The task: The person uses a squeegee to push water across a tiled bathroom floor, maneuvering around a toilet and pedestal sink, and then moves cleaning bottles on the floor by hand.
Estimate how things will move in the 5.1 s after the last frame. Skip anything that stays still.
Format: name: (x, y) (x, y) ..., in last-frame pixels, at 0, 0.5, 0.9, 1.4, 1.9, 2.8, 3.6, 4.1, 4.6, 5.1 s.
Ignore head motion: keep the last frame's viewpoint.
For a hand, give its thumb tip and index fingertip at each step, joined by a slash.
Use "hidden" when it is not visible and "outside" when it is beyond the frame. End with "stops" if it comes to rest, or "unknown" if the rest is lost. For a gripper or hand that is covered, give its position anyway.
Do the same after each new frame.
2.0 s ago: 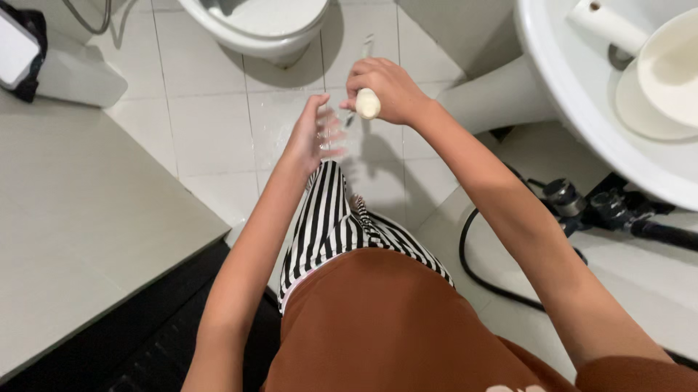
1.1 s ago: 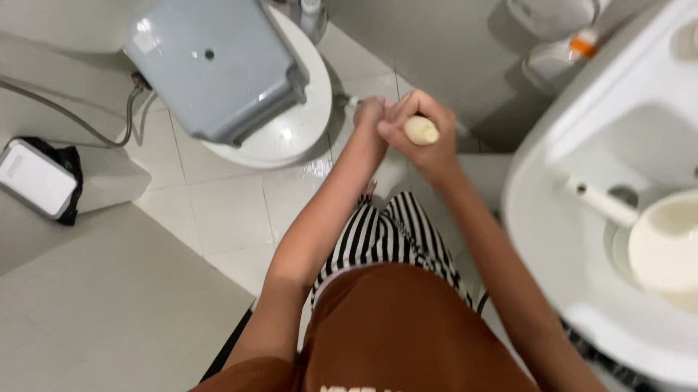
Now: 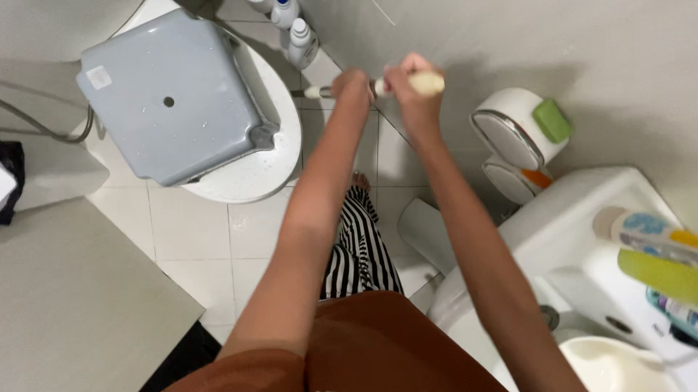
long-handled floor squeegee with cream grip: (362, 89) (373, 134) (397, 164) (437, 228) (387, 237) (406, 249) (453, 167) (343, 182) stops
left hand: (349, 83)/(355, 87) (381, 124)/(377, 128) (407, 143)/(407, 143) (468, 207)/(471, 207) (409, 206)/(422, 224) (406, 267)/(421, 243) (407, 184)/(417, 179) (271, 177)/(270, 162) (245, 137)/(240, 124) (235, 90)/(242, 85)
right hand: (394, 65)/(399, 82) (431, 144)/(432, 160) (437, 185)/(443, 205) (454, 265)/(458, 277) (380, 271)/(396, 285) (479, 269)/(480, 280) (390, 228)/(423, 215) (303, 214)/(317, 189) (295, 138)/(305, 117) (319, 102)/(301, 87)

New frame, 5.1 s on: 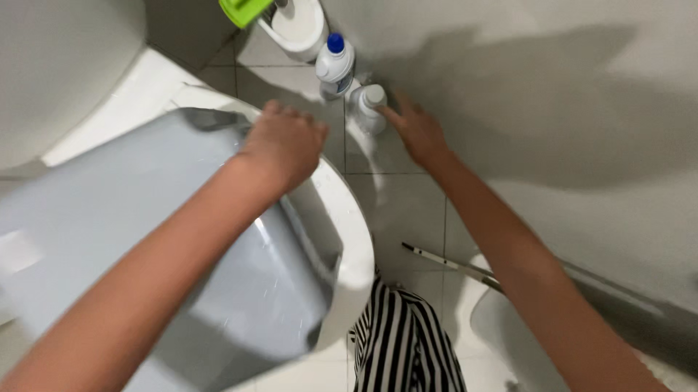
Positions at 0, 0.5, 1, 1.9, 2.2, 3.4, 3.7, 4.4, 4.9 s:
long-handled floor squeegee with cream grip: (496, 285) (496, 285) (496, 285) (496, 285) (496, 285) outside outside (630, 275) (575, 249)
white bottle with white cap: (371, 109) (365, 120) (348, 115) (383, 124) stops
left hand: (306, 150)/(312, 135) (303, 198)/(324, 158) (310, 198)/(320, 161) outside/(614, 375) outside outside outside outside (684, 319)/(670, 311)
right hand: (407, 129)/(381, 109) (376, 120)/(372, 101) (357, 117)/(358, 87) outside outside outside outside outside outside

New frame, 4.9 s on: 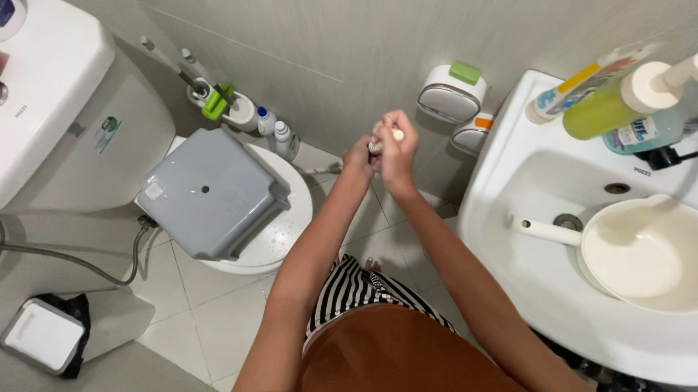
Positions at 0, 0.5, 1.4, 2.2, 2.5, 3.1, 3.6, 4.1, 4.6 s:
long-handled floor squeegee with cream grip: (365, 155) (332, 175) (320, 185) (301, 119) (297, 134) (343, 123) (363, 142) (342, 119) (342, 119)
left hand: (372, 136)/(374, 140) (334, 166)/(335, 172) (329, 185)/(331, 187) (319, 161)/(327, 168) (293, 166)/(299, 171) (289, 157)/(295, 162) (311, 158)/(312, 160) (341, 144)/(342, 122) (224, 161)/(214, 143)
right hand: (381, 126)/(385, 131) (347, 165)/(348, 166) (319, 174)/(322, 181) (325, 86)/(328, 88) (322, 79)/(324, 86) (391, 85)/(397, 80) (413, 119)/(412, 108) (373, 144)/(371, 131) (278, 143)/(266, 130)

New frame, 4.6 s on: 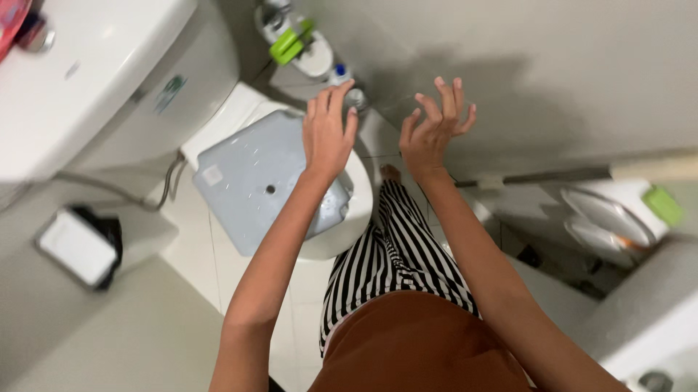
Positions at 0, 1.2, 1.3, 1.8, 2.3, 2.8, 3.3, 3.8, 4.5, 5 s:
long-handled floor squeegee with cream grip: (562, 175) (562, 175) (562, 175) (562, 175) (562, 175) (562, 175) (562, 175) (562, 175) (562, 175) (647, 262)
white bottle with white cap: (356, 102) (356, 102) (356, 102) (366, 74) (369, 83) (374, 97) (370, 103) (369, 69) stops
left hand: (352, 111)/(349, 80) (364, 110)/(383, 100) (366, 108)/(381, 104) (358, 111)/(365, 106) (354, 105)/(363, 104) (355, 106)/(364, 105) (351, 116)/(355, 115) (363, 122)/(362, 95) (522, 159)/(534, 138) (595, 157)/(603, 166)
right hand: (421, 109)/(422, 95) (394, 118)/(407, 102) (391, 116)/(407, 100) (379, 112)/(385, 102) (383, 113)/(381, 104) (381, 118)/(382, 118) (371, 130)/(375, 113) (368, 127)/(376, 106) (645, 136)/(695, 150) (664, 207)/(678, 212)

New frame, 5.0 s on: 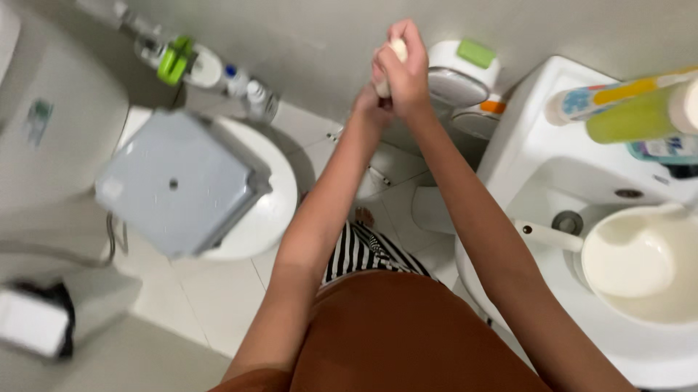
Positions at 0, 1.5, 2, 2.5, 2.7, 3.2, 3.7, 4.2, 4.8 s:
long-handled floor squeegee with cream grip: (381, 103) (365, 177) (395, 242) (317, 323) (281, 344) (345, 285) (444, 260) (444, 282) (303, 332)
left hand: (383, 59)/(399, 61) (381, 173)/(385, 176) (414, 247)/(410, 253) (324, 347)/(325, 357) (287, 375)/(280, 387) (362, 279)/(365, 277) (466, 266)/(465, 262) (466, 302)/(463, 309) (319, 338)/(327, 338)
right hand: (383, 48)/(397, 44) (397, 202)/(398, 214) (428, 377)/(437, 371) outside outside outside (543, 381)/outside outside outside

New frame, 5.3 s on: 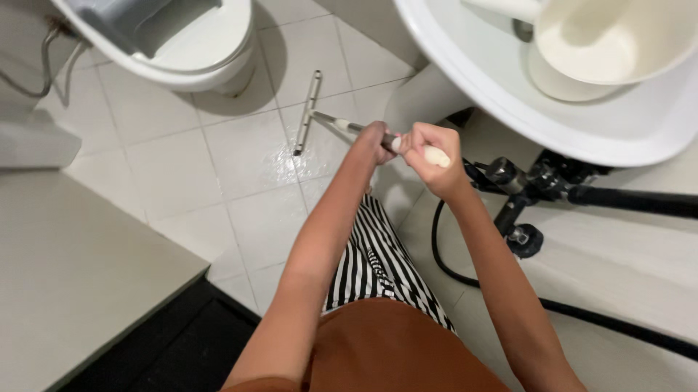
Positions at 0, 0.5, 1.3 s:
long-handled floor squeegee with cream grip: (371, 134) (399, 130) outside
left hand: (390, 131)/(391, 132) (414, 129)/(415, 133) outside
right hand: (406, 150)/(423, 156) (400, 161)/(418, 163) outside

